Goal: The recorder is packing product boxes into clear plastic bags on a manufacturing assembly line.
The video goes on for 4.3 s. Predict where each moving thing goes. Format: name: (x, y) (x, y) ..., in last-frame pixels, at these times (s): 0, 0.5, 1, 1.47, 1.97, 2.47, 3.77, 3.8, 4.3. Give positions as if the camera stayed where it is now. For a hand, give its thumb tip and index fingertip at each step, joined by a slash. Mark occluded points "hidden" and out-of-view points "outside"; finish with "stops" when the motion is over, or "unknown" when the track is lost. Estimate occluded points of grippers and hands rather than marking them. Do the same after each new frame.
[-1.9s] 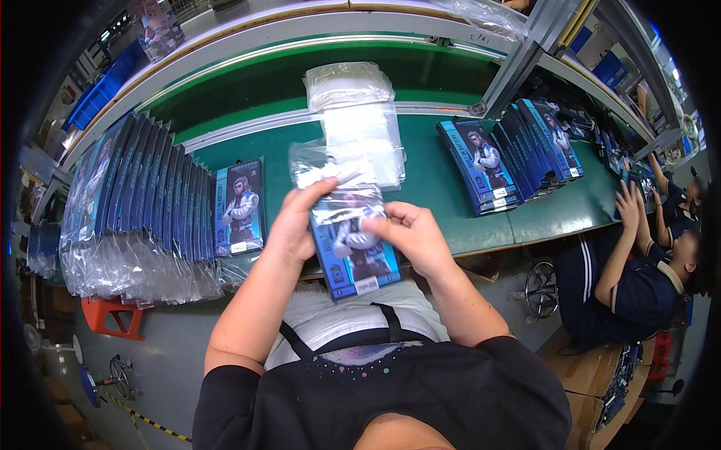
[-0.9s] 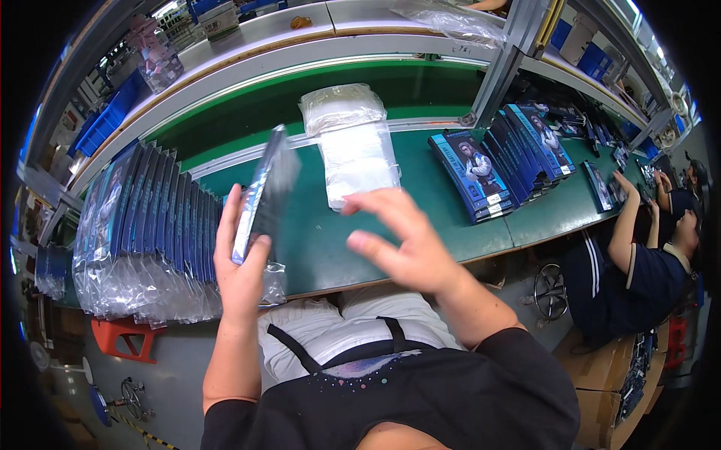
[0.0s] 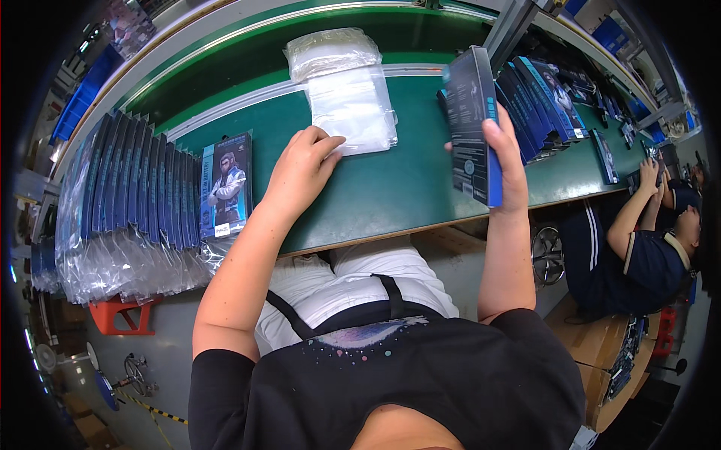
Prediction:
blue battery box: (473, 127) (406, 201) (383, 205) (371, 190) (351, 206) (426, 166) (217, 180) stops
blue battery box: hidden (482, 127) (482, 127) (482, 127) (482, 127) (482, 127) (482, 127) (482, 127) (448, 137)
clear plastic bag: (351, 112) (350, 114) (353, 112) (351, 110) (328, 141) (420, 179) (219, 192) stops
left hand: (333, 156)/(341, 144) (328, 158)/(337, 149) (318, 150)/(320, 147) (321, 168)/(331, 147) (322, 151)/(332, 146) (353, 168)/(392, 179) (320, 169)/(330, 158) (322, 168)/(330, 159) (327, 163)/(327, 160)
right hand: (488, 121)/(470, 94) (424, 173)/(400, 162) (386, 177)/(363, 157) (379, 165)/(382, 150) (361, 200)/(371, 185) (453, 166)/(445, 165) (504, 192)/(499, 186) (494, 139)/(494, 130) (439, 144)/(471, 114)

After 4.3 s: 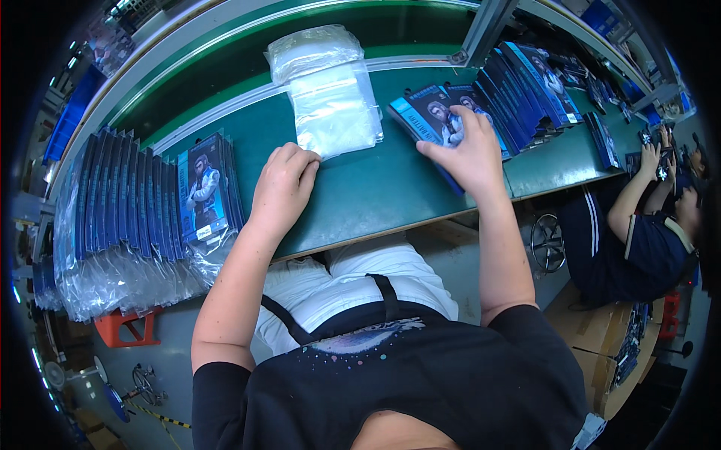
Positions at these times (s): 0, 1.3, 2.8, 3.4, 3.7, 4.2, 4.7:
blue battery box: (437, 129) (364, 205) (389, 197) (324, 204) (203, 171) (198, 181) (198, 181)
blue battery box: (473, 103) (473, 103) (473, 103) (473, 103) (457, 118) (444, 139) (436, 170)
clear plastic bag: (335, 115) (336, 113) (380, 206) (313, 217) (205, 180) (199, 193) (199, 193)
left hand: (313, 164)/(314, 160) (307, 174)/(313, 164) (333, 191)/(362, 175) (268, 240)/(287, 182) (205, 218)/(192, 175) (284, 183)/(289, 160) (311, 159)/(322, 147)
right hand: (428, 137)/(460, 105) (367, 174)/(368, 159) (335, 262)/(310, 260) (386, 139)/(379, 149) (453, 103)/(473, 101) (422, 149)/(460, 113) (448, 133)/(402, 156)

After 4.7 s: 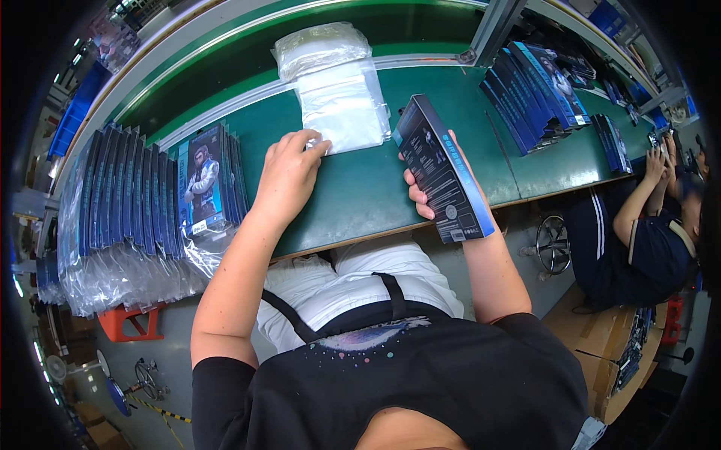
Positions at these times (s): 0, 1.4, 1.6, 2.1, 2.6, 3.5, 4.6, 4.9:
blue battery box: (442, 169) (376, 201) (370, 194) (363, 203) (356, 205) (394, 178) (192, 174) (192, 174)
blue battery box: (554, 82) (554, 82) (554, 82) (554, 82) (554, 82) (554, 82) (548, 90) (509, 93)
stack of blue battery boxes: (533, 98) (533, 98) (533, 98) (533, 98) (533, 98) (533, 98) (529, 105) (491, 112)
clear plastic bag: (342, 110) (340, 106) (339, 104) (337, 108) (333, 136) (387, 188) (194, 186) (194, 186)
left hand: (315, 158)/(327, 145) (302, 145)/(307, 141) (302, 150)/(307, 145) (295, 166)/(304, 147) (306, 159)/(307, 152) (334, 195)/(365, 173) (279, 191)/(276, 156) (312, 166)/(323, 152)
right hand: (453, 132)/(407, 155) (367, 169)/(352, 152) (368, 162)/(362, 139) (362, 172)/(368, 154) (358, 178)/(378, 186) (329, 256)/(307, 239) (514, 151)/(553, 141) (473, 167)/(526, 150)

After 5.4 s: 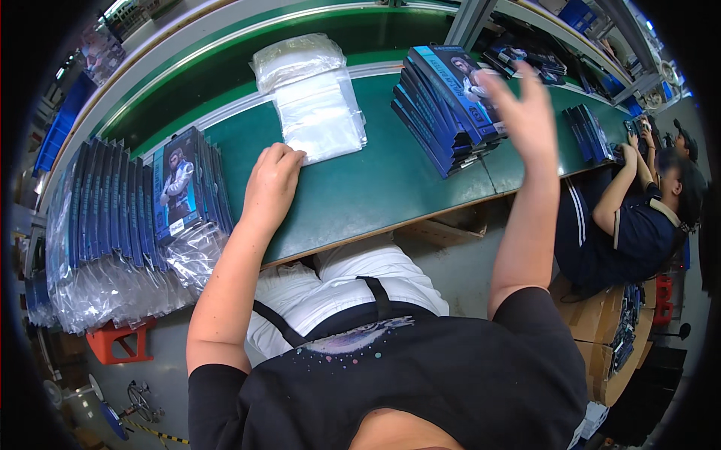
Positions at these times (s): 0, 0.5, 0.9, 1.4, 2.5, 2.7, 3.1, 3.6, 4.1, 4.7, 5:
blue battery box: (462, 88) (436, 141) (353, 196) (352, 199) (371, 192) (360, 198) (171, 173) (168, 184) stops
blue battery box: hidden (443, 87) (443, 87) (443, 87) (443, 87) (443, 87) (443, 87) (445, 53) (348, 214) (352, 193) (344, 197)
clear plastic bag: (320, 117) (315, 119) (315, 112) (316, 116) (365, 204) (352, 207) (173, 183) (171, 196) stops
left hand: (300, 163)/(302, 156) (304, 158)/(304, 151) (301, 159)/(301, 153) (292, 165)/(301, 150) (307, 191)/(341, 203) (295, 197)/(325, 184) (195, 202)/(177, 172) (293, 173)/(302, 159) (301, 162)/(306, 154) (288, 164)/(292, 155) (290, 174)/(299, 156)
right hand: (477, 86)/(512, 73) (454, 128)/(402, 128) (360, 173)/(337, 154) (359, 179)/(360, 147) (404, 186)/(382, 184) (298, 261)/(271, 246) (427, 97)/(445, 64) (426, 81)/(471, 39) (356, 175)/(332, 165) (356, 167)/(347, 142) (351, 170)/(353, 157)

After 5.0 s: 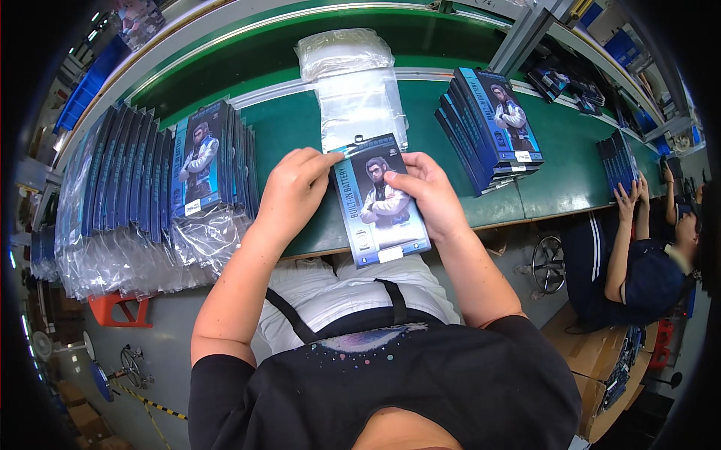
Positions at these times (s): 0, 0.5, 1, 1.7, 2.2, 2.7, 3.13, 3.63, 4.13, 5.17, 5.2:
blue battery box: (380, 199) (329, 173) (396, 226) (327, 207) (199, 137) (178, 162) stops
blue battery box: (502, 115) (502, 115) (502, 115) (502, 115) (502, 115) (502, 115) (502, 115) (502, 115) (507, 118) (385, 194) (383, 194)
stack of bagged battery boxes: (215, 170) (215, 170) (215, 170) (215, 170) (215, 170) (215, 170) (208, 172) (195, 177) stops
clear plastic bag: (360, 110) (302, 153) (388, 249) (314, 220) (199, 148) (179, 175) stops
left hand: (327, 168)/(339, 151) (298, 128)/(319, 127) (346, 190)/(379, 202) (267, 237)/(286, 183) (223, 160)/(196, 126) (314, 168)/(280, 141) unknown
right hand: (389, 173)/(391, 159) (381, 227)/(382, 162) (421, 201)/(407, 196) (398, 144)/(391, 151) (411, 151)/(399, 154) (385, 177)/(379, 182) (394, 176)/(389, 180) (494, 88)/(541, 76) (524, 120)/(497, 85) (392, 170)/(392, 144) (389, 171)/(395, 145)

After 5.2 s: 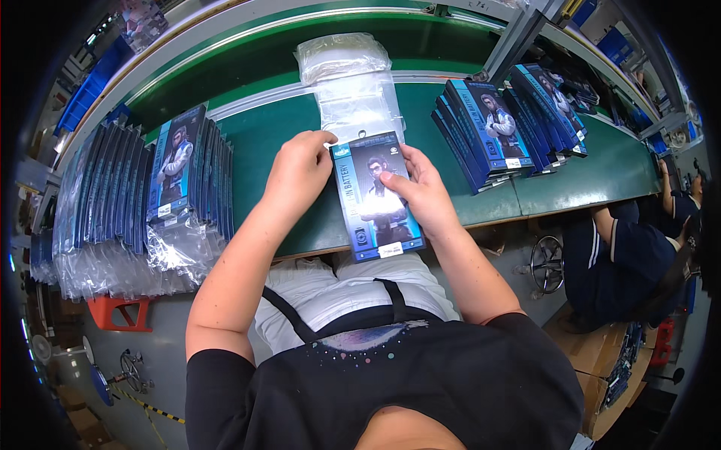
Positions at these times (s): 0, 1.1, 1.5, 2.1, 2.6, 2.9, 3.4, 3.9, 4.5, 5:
blue battery box: (377, 196) (428, 188) (366, 184) (308, 203) (166, 158) (159, 169) stops
blue battery box: (493, 126) (493, 126) (493, 126) (493, 126) (493, 126) (493, 126) (490, 87) (386, 222) (381, 204) (372, 191)
clear plastic bag: (357, 109) (419, 206) (358, 196) (298, 217) (166, 172) (160, 182) stops
left hand: (324, 155)/(332, 142) (341, 202)/(369, 213) (318, 219)/(334, 179) (257, 242)/(266, 176) (182, 183)/(169, 154) (183, 180)/(172, 149) (324, 165)/(336, 153) (330, 158)/(338, 147) (319, 158)/(325, 150) (320, 170)/(335, 140)
right hand: (383, 173)/(388, 146) (461, 180)/(453, 175) (323, 281)/(294, 256) (392, 147)/(383, 148) (418, 139)/(405, 143) (491, 93)/(483, 92) (472, 98)/(497, 73) (394, 181)/(367, 168) (383, 177)/(392, 141) (379, 163)/(385, 154)

